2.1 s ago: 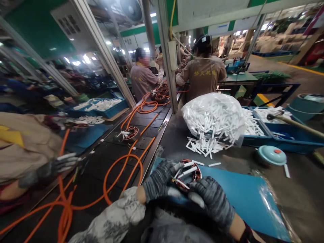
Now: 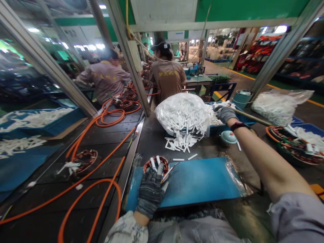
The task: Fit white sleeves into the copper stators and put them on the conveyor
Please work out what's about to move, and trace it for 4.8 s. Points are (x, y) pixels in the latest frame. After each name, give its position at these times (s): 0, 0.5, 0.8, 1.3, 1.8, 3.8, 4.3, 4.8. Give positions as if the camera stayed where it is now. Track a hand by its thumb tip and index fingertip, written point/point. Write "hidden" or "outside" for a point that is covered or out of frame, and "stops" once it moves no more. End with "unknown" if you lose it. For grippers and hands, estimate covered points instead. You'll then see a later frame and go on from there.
copper stator with orange cable: (156, 169) (165, 164) (160, 165) (155, 167) (155, 168) outside stops
copper stator with orange cable: (84, 162) (84, 162) (84, 162) (84, 162) (84, 162) (64, 193) (107, 182) (142, 192)
handful of white sleeves: hidden (212, 148) (209, 158) stops
left hand: (164, 178)/(162, 165) (166, 179)/(163, 164) (164, 180)/(166, 172) (164, 180)/(167, 171) (163, 179)/(166, 175) (80, 194)/(66, 186) (116, 176)/(113, 177) (143, 186)/(147, 169)

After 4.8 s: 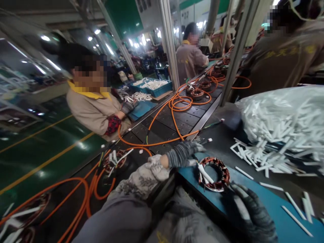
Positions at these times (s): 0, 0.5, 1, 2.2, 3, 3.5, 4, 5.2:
copper stator with orange cable: (213, 173) (210, 173) (217, 178) (240, 183) (231, 176) (224, 173) (224, 174) (221, 177)
left hand: (196, 163)/(205, 153) (183, 175)/(186, 167) (161, 148)/(163, 137) (207, 174)/(204, 168) (221, 178)/(218, 168) (210, 173)/(210, 168) unknown
right hand: (233, 196)/(227, 186) (219, 184)/(214, 181) (240, 184)/(237, 178) (254, 187)/(263, 206) (235, 187)/(227, 173) (225, 181)/(218, 173) (220, 174)/(216, 171) unknown

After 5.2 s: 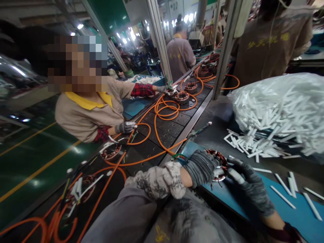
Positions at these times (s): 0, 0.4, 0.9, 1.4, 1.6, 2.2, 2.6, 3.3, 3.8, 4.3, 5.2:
copper stator with orange cable: (215, 165) (216, 166) (214, 167) (215, 165) (216, 166) (215, 165) (221, 166) (218, 165) (219, 169) (217, 167) (226, 171)
left hand: (225, 174)/(217, 165) (228, 172)/(221, 168) (220, 172)/(215, 168) (227, 174)/(220, 165) (224, 172)/(218, 165) (224, 173)/(217, 165) (225, 175)/(222, 160) (220, 167)/(223, 163) (217, 174)/(226, 168) (209, 173)/(221, 172) (231, 176)/(228, 168)

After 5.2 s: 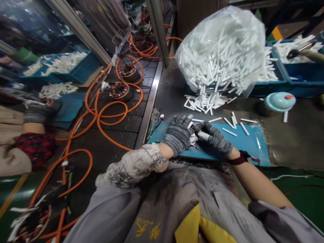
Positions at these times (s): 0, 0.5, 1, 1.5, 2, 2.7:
copper stator with orange cable: (190, 134) (184, 133) (185, 134) (182, 129) stops
left hand: (196, 136)/(193, 130) (181, 144)/(181, 123) (177, 144)/(181, 127) (189, 139)/(185, 123) stops
right hand: (197, 131)/(196, 130) (190, 137)/(184, 131) (201, 126)/(196, 125) (221, 129)/(220, 127) (201, 132)/(196, 131) (196, 129)/(195, 126)

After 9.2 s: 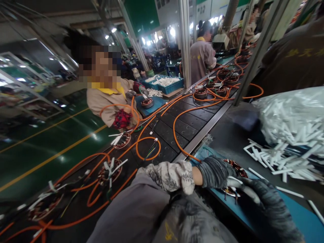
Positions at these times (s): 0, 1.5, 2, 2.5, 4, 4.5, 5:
copper stator with orange cable: (230, 177) (237, 183) (231, 174) (231, 174) (235, 176) (232, 175) (230, 174)
left hand: (241, 189)/(231, 178) (248, 195)/(249, 176) (247, 173)/(249, 163) (237, 178)/(245, 176) (259, 188)/(263, 171) (225, 188)/(240, 171) (224, 186)/(232, 180)

